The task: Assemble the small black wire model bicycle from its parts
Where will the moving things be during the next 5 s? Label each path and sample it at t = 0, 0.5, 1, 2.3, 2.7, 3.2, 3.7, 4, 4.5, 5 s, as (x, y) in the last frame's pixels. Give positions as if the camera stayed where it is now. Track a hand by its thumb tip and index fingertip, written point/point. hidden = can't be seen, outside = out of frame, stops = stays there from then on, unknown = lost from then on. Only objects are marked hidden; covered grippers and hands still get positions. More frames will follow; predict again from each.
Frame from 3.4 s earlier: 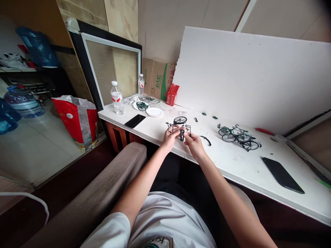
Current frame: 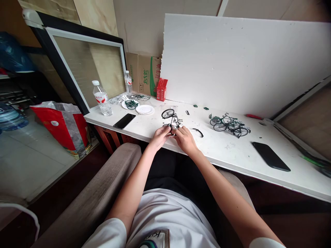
partly assembled black model bicycle: (172, 120) (172, 120) (169, 119) (164, 120) (164, 119) (163, 117) (167, 117) (169, 117) (169, 117) (167, 117)
left hand: (170, 127)/(173, 127) (170, 128)/(174, 128) (169, 129)/(171, 126) (169, 127)/(168, 121) (169, 126)/(167, 119) (170, 127)/(168, 122) (173, 128)/(171, 123) stops

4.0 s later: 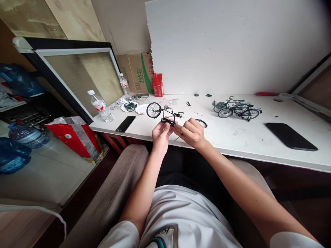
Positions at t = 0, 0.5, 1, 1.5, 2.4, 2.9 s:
partly assembled black model bicycle: (164, 113) (164, 113) (162, 114) (159, 119) (171, 118) (175, 119)
small black screwdriver: (177, 138) (177, 139) (177, 138) (182, 134) (187, 128) (187, 128)
left hand: (170, 123)/(169, 118) (169, 122)/(168, 118) (171, 124)/(170, 120) (169, 123)/(165, 123) (176, 127)/(173, 127) (176, 128)/(173, 122)
right hand: (174, 128)/(176, 128) (174, 128)/(177, 130) (177, 128)/(176, 131) (182, 122)/(183, 122) (225, 106)/(241, 96) (240, 115)/(259, 96)

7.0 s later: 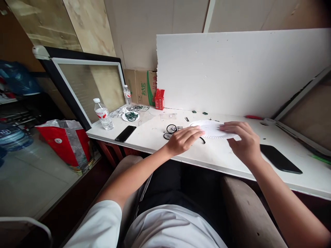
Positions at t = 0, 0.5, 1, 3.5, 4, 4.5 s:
empty white paper plate: (212, 129) (216, 130) (219, 132) hidden hidden hidden
left hand: (195, 138)/(205, 133) (188, 133)/(190, 132) (178, 128)/(183, 137) (162, 132)/(165, 131) (165, 131)/(165, 129) unknown

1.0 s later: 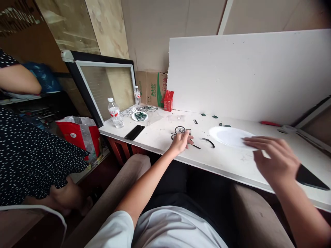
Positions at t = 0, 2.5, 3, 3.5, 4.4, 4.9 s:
partly assembled black model bicycle: (182, 134) (182, 136) (182, 136) (184, 134) (188, 130) (187, 131)
left hand: (188, 130)/(192, 139) (170, 133)/(173, 133) (174, 133)/(174, 130) unknown

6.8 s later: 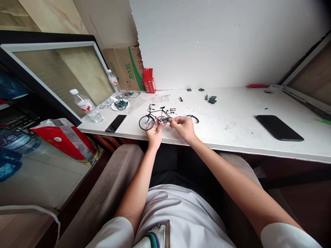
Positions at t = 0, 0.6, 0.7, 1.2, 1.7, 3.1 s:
right hand: (169, 118)/(170, 124) (170, 120)/(171, 123) (170, 120)/(171, 123) (172, 119)/(173, 121) (171, 120)/(173, 117) (170, 121)/(168, 122)

